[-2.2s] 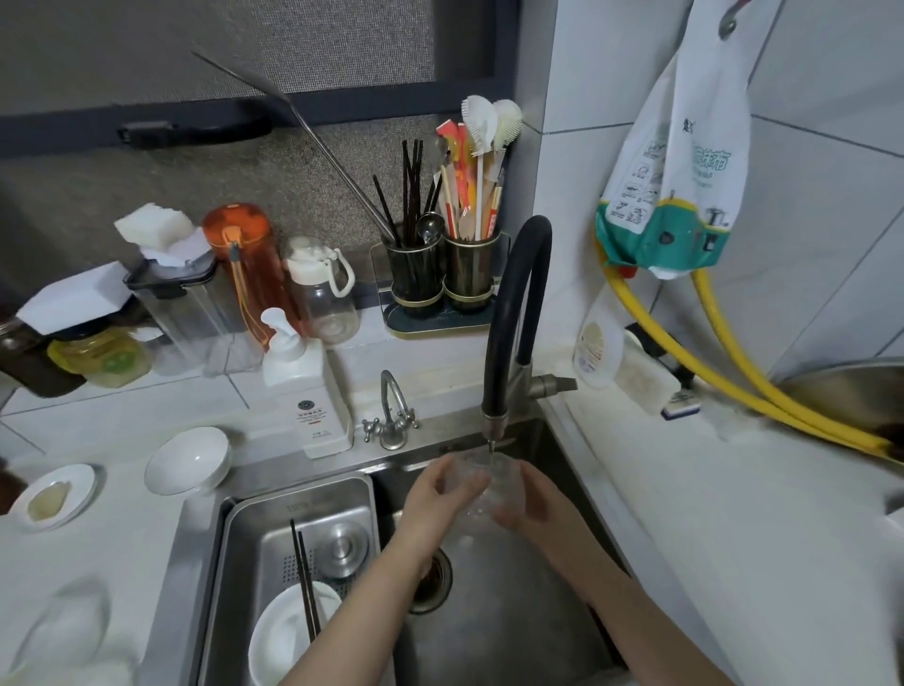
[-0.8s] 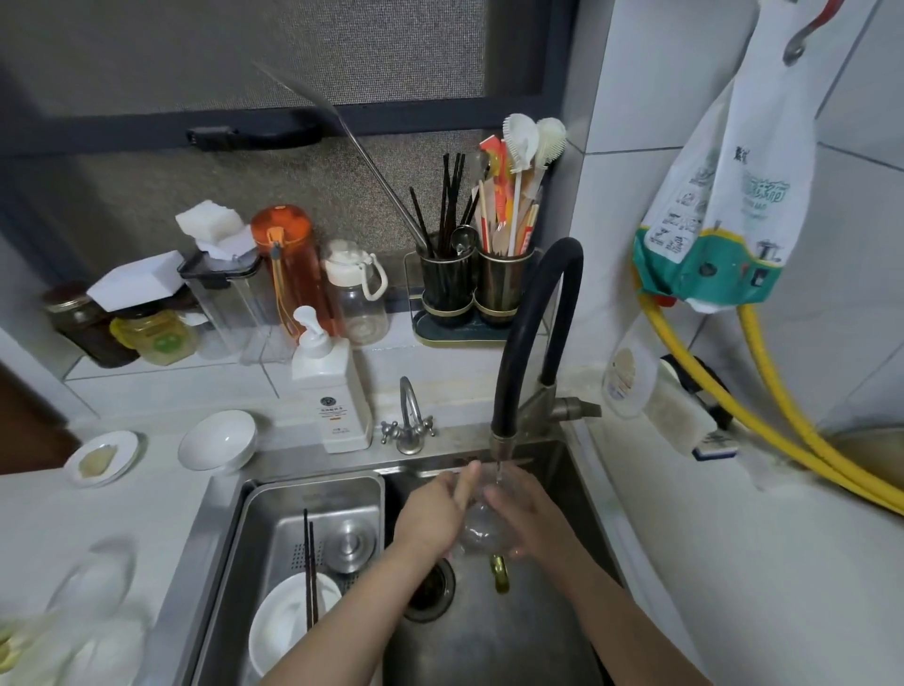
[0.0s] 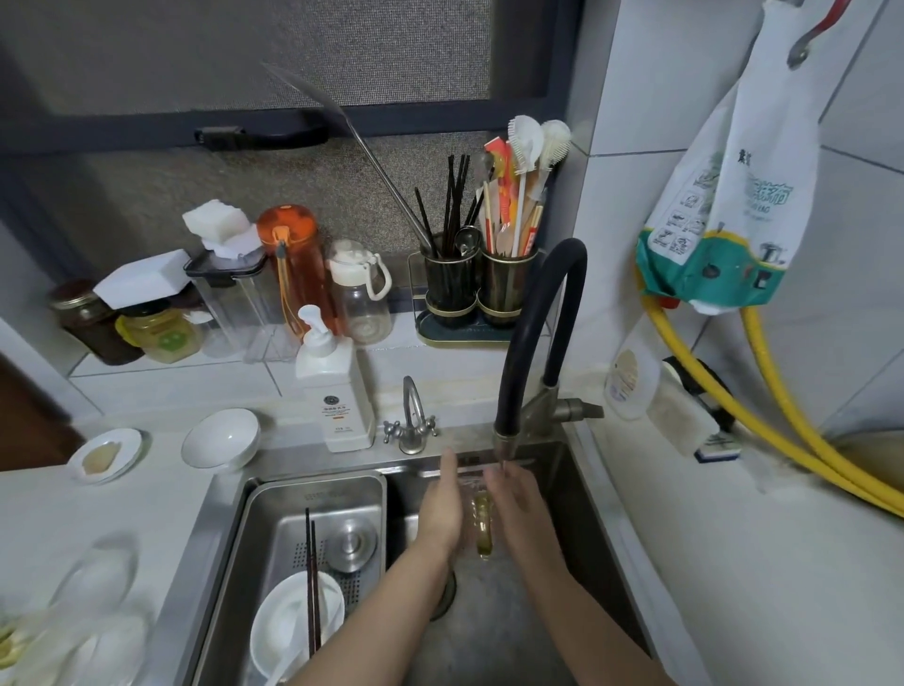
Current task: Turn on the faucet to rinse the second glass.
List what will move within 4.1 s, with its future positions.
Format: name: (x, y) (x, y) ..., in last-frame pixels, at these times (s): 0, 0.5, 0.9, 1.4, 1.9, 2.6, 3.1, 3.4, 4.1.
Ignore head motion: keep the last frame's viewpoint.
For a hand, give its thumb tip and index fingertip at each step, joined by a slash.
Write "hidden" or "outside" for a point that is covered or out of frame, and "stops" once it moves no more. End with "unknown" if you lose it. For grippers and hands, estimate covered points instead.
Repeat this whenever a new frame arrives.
left hand: (453, 440)/(477, 473) (474, 446)/(465, 471) (499, 484)/(485, 458) (495, 478)/(483, 460) (510, 552)/(473, 444) (485, 539)/(485, 441) (505, 562)/(496, 460) (495, 573)/(477, 467) (492, 567)/(497, 465)
right hand: (484, 471)/(485, 468) (486, 468)/(479, 457) (508, 457)/(473, 482) (503, 508)/(506, 509) (502, 514)/(507, 535) (487, 467)/(489, 484) (487, 471)/(494, 488) (484, 492)/(477, 487) (495, 478)/(495, 483)

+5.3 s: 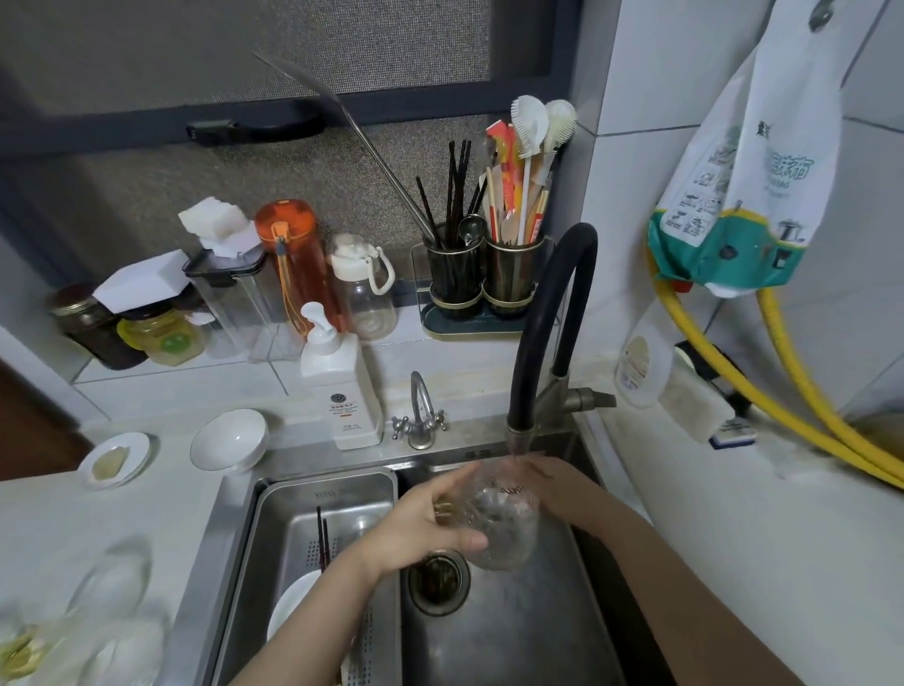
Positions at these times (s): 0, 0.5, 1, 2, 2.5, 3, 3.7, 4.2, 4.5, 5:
textured glass cup with gold handle: (497, 519) (513, 520) (507, 508) (526, 497) (498, 490) (514, 501) (531, 480) (535, 473) (530, 480) (520, 509)
left hand: (484, 545)/(483, 464) (512, 485)/(488, 483) (498, 488)/(474, 463) (498, 472)/(495, 478) (491, 531)/(473, 463) (535, 549)/(507, 458) (564, 515)/(530, 436) (564, 511)/(533, 446) (562, 518)/(527, 441) (535, 526)/(518, 480)
right hand: (501, 466)/(489, 477) (505, 485)/(499, 495) (511, 451)/(494, 490) (532, 502)/(535, 468) (493, 537)/(507, 444) (519, 540)/(512, 464) (564, 418)/(600, 392) (611, 410)/(603, 405) (577, 430)/(575, 424) (519, 564)/(523, 479)

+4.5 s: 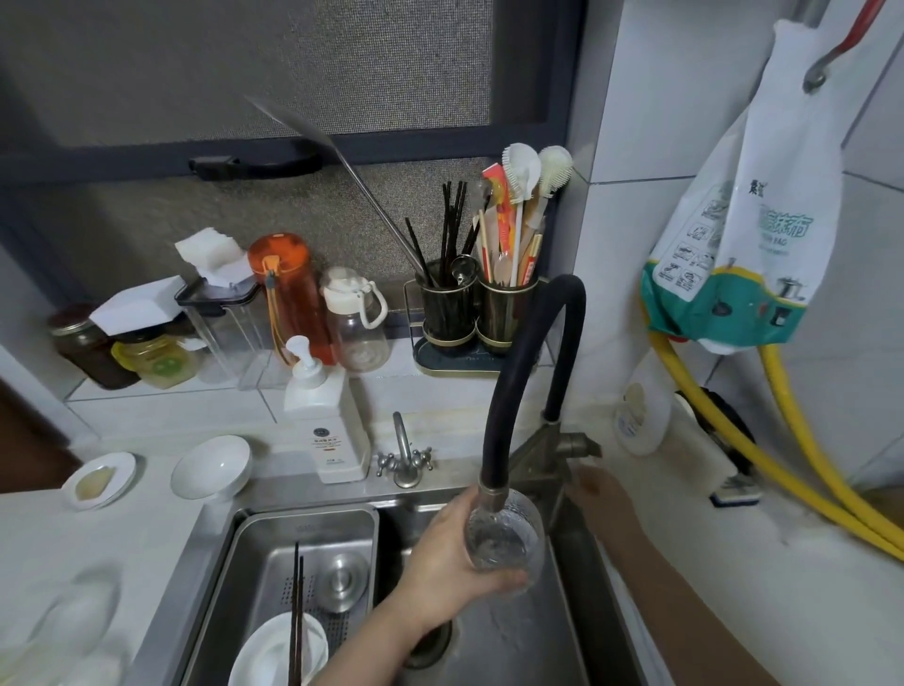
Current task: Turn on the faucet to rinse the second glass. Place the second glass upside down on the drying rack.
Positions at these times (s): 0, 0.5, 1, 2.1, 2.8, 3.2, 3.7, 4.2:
textured glass cup with gold handle: (504, 539) (493, 570) (475, 609) (448, 625) (451, 655) outside outside outside
left hand: (535, 584)/(505, 495) (507, 591)/(492, 538) (480, 640)/(463, 539) (437, 684)/(431, 562) outside/(427, 582) outside/(398, 634) outside outside
right hand: (565, 480)/(563, 474) (487, 633)/(499, 535) (467, 652)/(499, 563) outside/(500, 573) outside/(471, 631) outside/(476, 662) outside/(357, 674) outside

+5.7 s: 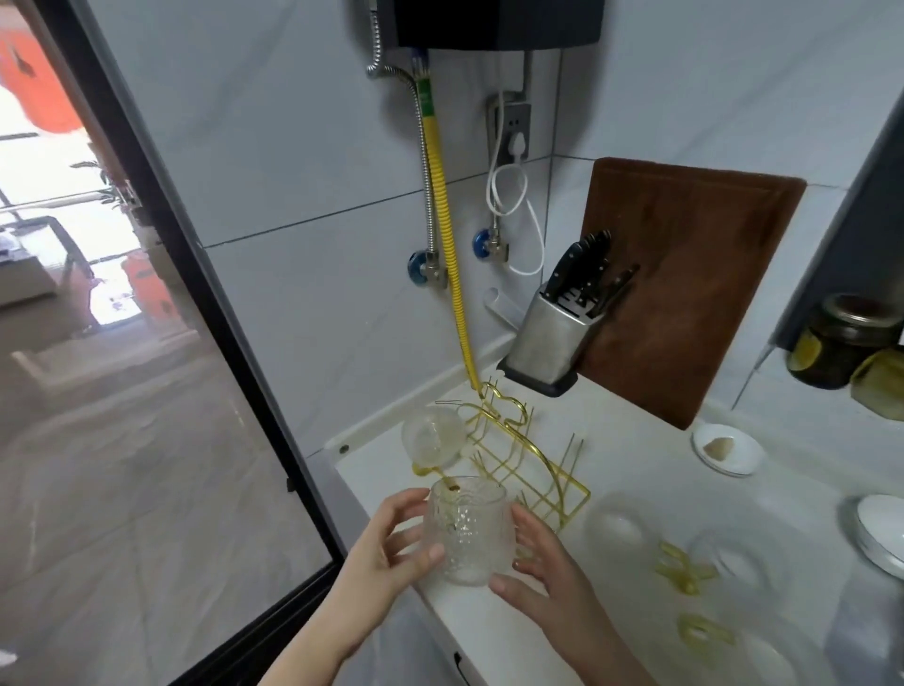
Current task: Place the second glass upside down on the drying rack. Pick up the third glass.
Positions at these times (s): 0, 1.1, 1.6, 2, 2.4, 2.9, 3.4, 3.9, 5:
textured glass cup with gold handle: (469, 528) (468, 472) (470, 479) (467, 482) (475, 471) (475, 473) (475, 473) (475, 473) hidden
textured glass cup with gold handle: (774, 655) (774, 655) (774, 655) (774, 655) (774, 655) (774, 655) (765, 663) outside hidden
left hand: (446, 556)/(431, 499) (440, 446)/(451, 414) (442, 452)/(458, 424) (436, 456)/(451, 427) (462, 507)/(479, 467) (651, 615)/(664, 569) (732, 660)/(731, 600) outside/(874, 666) unknown
right hand: (485, 579)/(505, 506) (471, 467)/(492, 456) (474, 480)/(489, 461) (462, 491)/(480, 463) (504, 521)/(515, 496) (709, 674)/(739, 648) outside/(802, 648) outside unknown

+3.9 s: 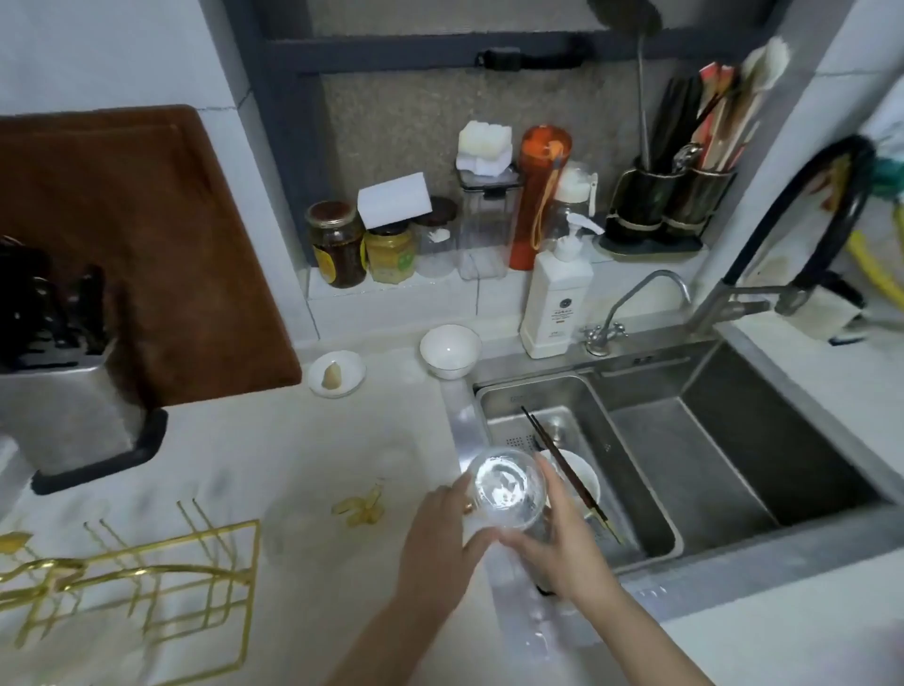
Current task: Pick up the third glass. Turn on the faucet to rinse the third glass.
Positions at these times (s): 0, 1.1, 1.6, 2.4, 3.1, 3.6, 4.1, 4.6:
textured glass cup with gold handle: (506, 489) (852, 458) (762, 424) (765, 423) (764, 390) (758, 373) (774, 347) (773, 344)
left hand: (507, 521)/(471, 464) (856, 453)/(810, 441) (760, 392)/(742, 414) (751, 382)/(722, 403) (768, 399)/(732, 368) (790, 391)/(755, 346) (818, 358)/(760, 318) (817, 355)/(764, 315)
right hand: (491, 534)/(524, 452) outside/(888, 420) (796, 399)/(778, 388) (785, 369)/(772, 411) (793, 407)/(784, 365) (796, 389)/(766, 351) (762, 297)/(754, 302) (762, 306)/(751, 307)

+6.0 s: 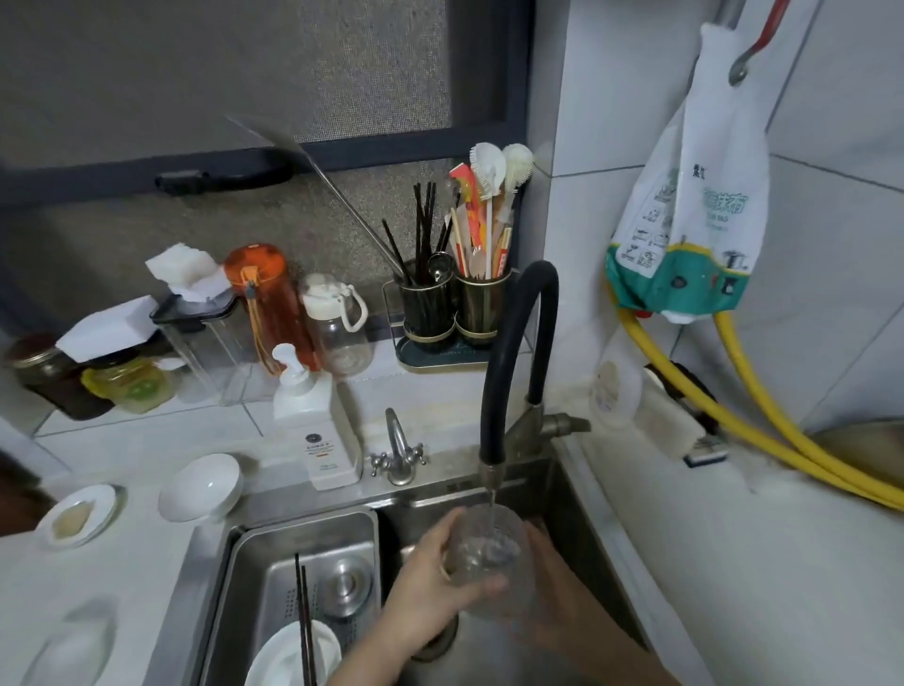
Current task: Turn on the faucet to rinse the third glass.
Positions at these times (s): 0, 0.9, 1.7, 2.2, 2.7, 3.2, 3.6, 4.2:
textured glass cup with gold handle: (490, 559) (499, 546) (474, 537) (482, 530) (498, 538) (473, 536) (474, 542) (463, 530)
left hand: (504, 588)/(471, 511) (478, 557)/(473, 505) (475, 545)/(453, 492) (483, 510)/(458, 500) (512, 498)/(498, 498) (481, 552)/(455, 498) (488, 587)/(462, 496) (477, 565)/(451, 495)
right hand: (498, 618)/(511, 524) (483, 592)/(506, 511) (472, 552)/(480, 500) (487, 510)/(477, 517) (502, 499)/(481, 519) (471, 533)/(477, 498) (483, 512)/(479, 511) (471, 498)/(460, 496)

